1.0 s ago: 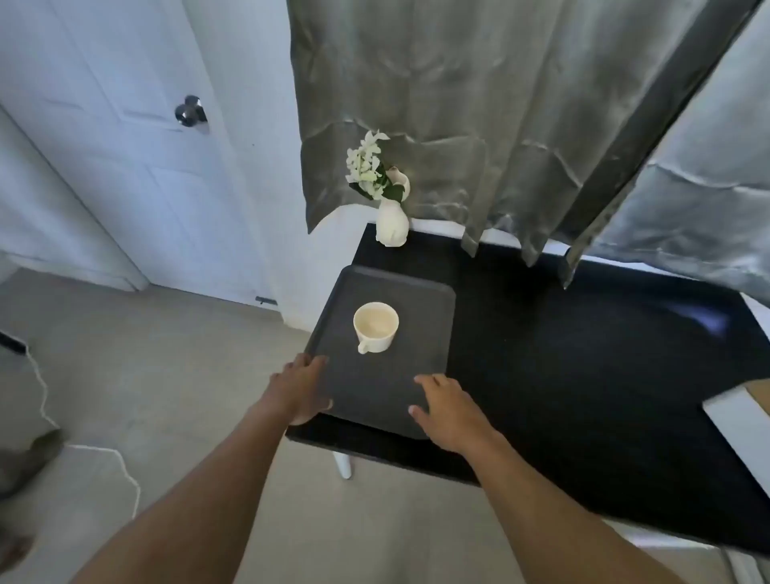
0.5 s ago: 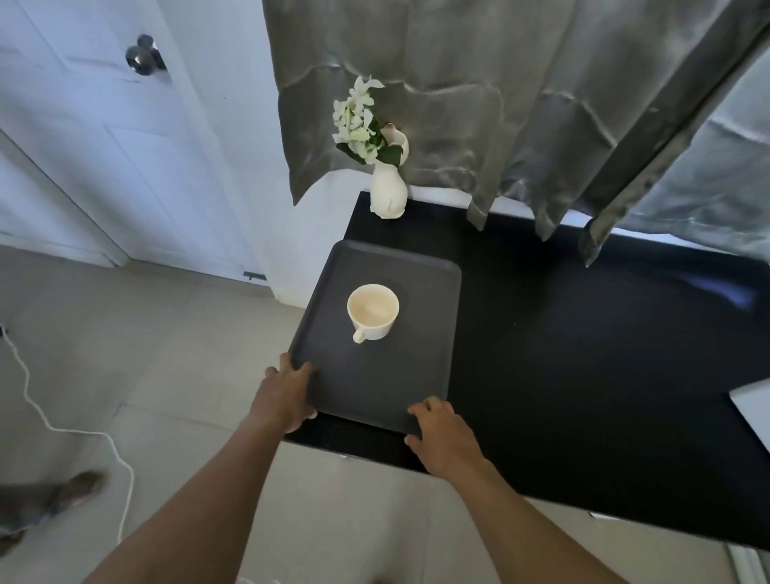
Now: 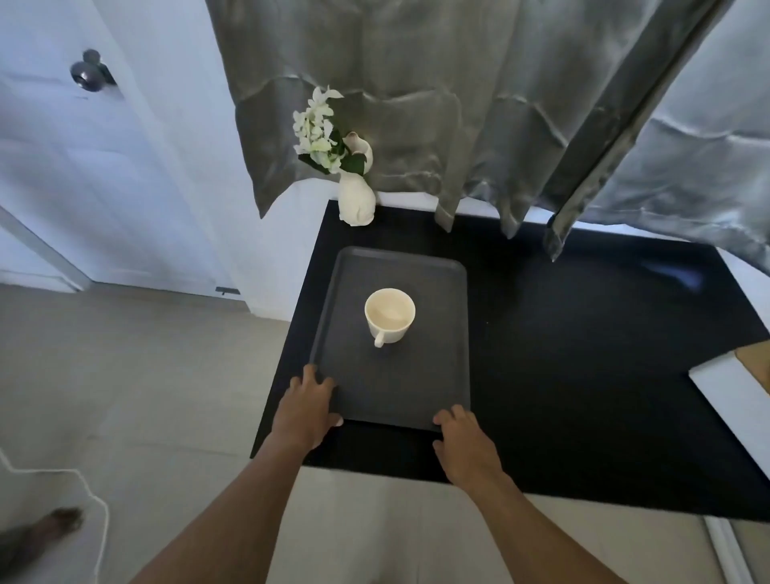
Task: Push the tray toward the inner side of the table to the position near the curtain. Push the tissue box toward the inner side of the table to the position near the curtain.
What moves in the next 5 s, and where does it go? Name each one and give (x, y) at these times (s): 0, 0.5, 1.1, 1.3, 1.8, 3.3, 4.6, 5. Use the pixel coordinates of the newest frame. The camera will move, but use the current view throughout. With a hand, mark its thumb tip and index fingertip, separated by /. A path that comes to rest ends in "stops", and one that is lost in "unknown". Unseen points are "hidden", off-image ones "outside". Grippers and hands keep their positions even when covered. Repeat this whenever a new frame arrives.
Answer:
dark gray tray: (395, 337) (435, 324) (437, 285) (436, 277) (438, 270) (430, 274) stops
cream cup: (390, 315) (432, 303) (434, 265) (434, 257) stops
white tissue box with wooden lid: (742, 397) (742, 397) (742, 397) (742, 397) (742, 397) (742, 397) (743, 403) (676, 377)
left hand: (342, 417)/(333, 381) (381, 394)/(373, 367) (393, 348)/(383, 328) (394, 340)/(383, 321) (393, 331)/(384, 309) (678, 379)/(662, 373) (740, 380)/(748, 345) (681, 375)/(671, 345)
right hand: (435, 435)/(432, 414) (479, 412)/(471, 398) (484, 355)/(475, 348) (485, 346)/(476, 340) (483, 335)/(476, 328) outside outside outside

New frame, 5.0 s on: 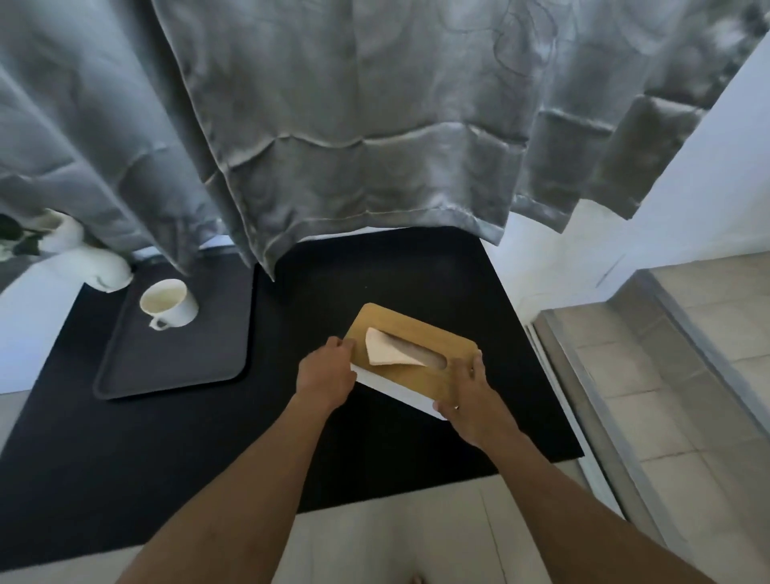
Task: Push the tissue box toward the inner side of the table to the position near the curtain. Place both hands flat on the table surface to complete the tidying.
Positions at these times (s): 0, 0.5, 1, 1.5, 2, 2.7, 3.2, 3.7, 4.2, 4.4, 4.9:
white tissue box with wooden lid: (410, 359) (359, 353) (359, 310) (357, 268) (356, 249) (355, 240) (353, 236) stops
left hand: (354, 369)/(353, 341) (296, 379)/(296, 373) (306, 323)/(302, 318) (309, 271)/(304, 270) (310, 251)/(306, 250) (313, 243)/(308, 238) (312, 242)/(308, 234) (311, 259)/(299, 241) (291, 281)/(279, 263) (277, 303)/(266, 281) (241, 381)/(223, 343)
right hand: (434, 398)/(453, 356) (400, 377)/(399, 337) (401, 318)/(395, 288) (395, 264)/(389, 243) (392, 244)/(389, 223) (391, 235)/(383, 219) (388, 237)/(381, 213) (371, 245)/(380, 231) (352, 260)/(359, 272) (347, 282)/(353, 292) (308, 365)/(318, 340)

